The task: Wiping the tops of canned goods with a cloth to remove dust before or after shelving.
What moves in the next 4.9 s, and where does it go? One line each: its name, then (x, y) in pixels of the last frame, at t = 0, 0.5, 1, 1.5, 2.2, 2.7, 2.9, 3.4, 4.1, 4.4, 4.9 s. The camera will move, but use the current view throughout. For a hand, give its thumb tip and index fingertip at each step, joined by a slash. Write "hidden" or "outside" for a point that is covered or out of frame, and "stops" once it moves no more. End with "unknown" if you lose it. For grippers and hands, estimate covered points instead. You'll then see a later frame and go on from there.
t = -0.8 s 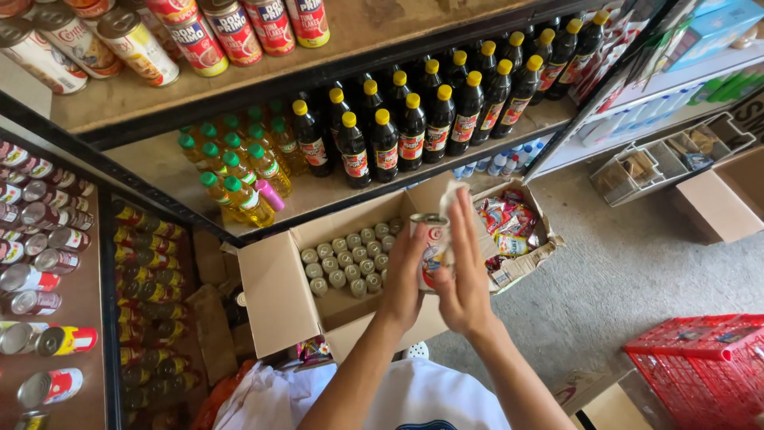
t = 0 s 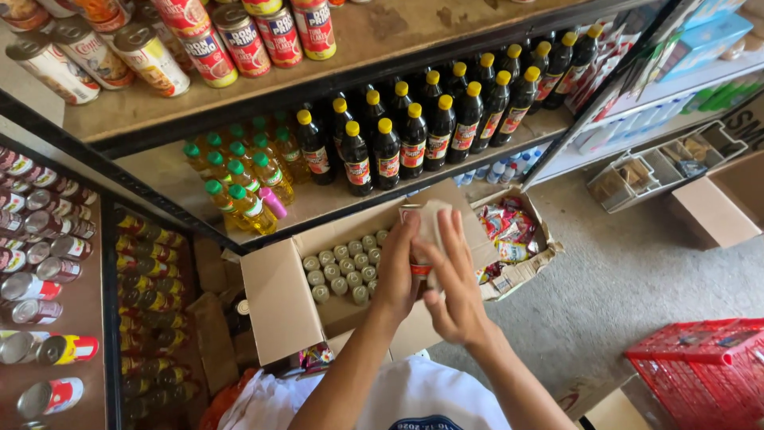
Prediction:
white and orange labeled can: (419, 245) (435, 250) (438, 250) (426, 240) (440, 251) (450, 248) (414, 230) (432, 240) (422, 242) (431, 245) (420, 253)
small white cloth: (432, 229) (452, 209) (464, 208) (503, 252) (442, 278) (457, 268) (505, 253) (448, 249) (429, 269) (421, 267) (448, 262)
left hand: (421, 215)/(434, 207) (433, 220)/(456, 220) (434, 222)/(453, 232) (462, 268)/(428, 206) (454, 259)/(455, 228) (472, 258)/(463, 223) (403, 207)/(411, 209) (410, 217)/(437, 226) (402, 218)/(431, 228) (406, 225)/(438, 235) (396, 229)/(424, 238)
right hand: (428, 299)/(417, 238) (451, 271)/(461, 201) (461, 268)/(470, 202) (521, 254)/(491, 225) (454, 284)/(442, 277) (470, 273)/(460, 269) (504, 251)/(503, 247) (458, 259)/(452, 259) (444, 273)/(433, 273) (436, 273)/(423, 272) (470, 268)/(449, 269)

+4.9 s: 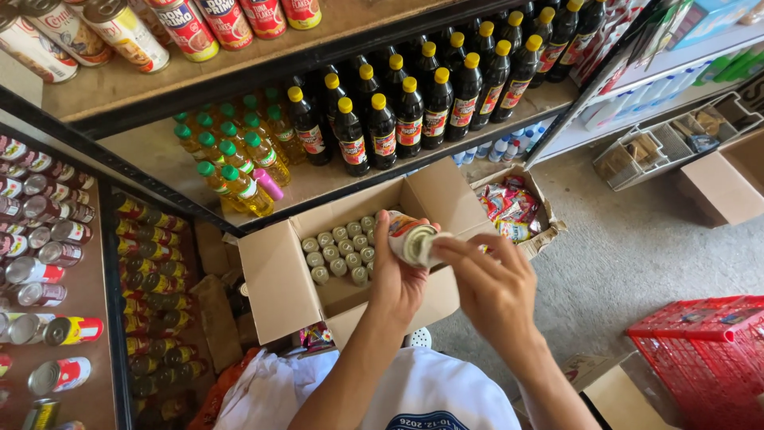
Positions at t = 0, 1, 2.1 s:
white and orange labeled can: (409, 238) (410, 234) (427, 222)
small white cloth: (433, 247) (409, 252) (430, 241)
left hand: (384, 213)/(414, 222) (382, 211)/(419, 222) (402, 198)/(428, 211)
right hand: (455, 253)/(434, 254) (429, 269)/(406, 258) (451, 253)/(426, 258)

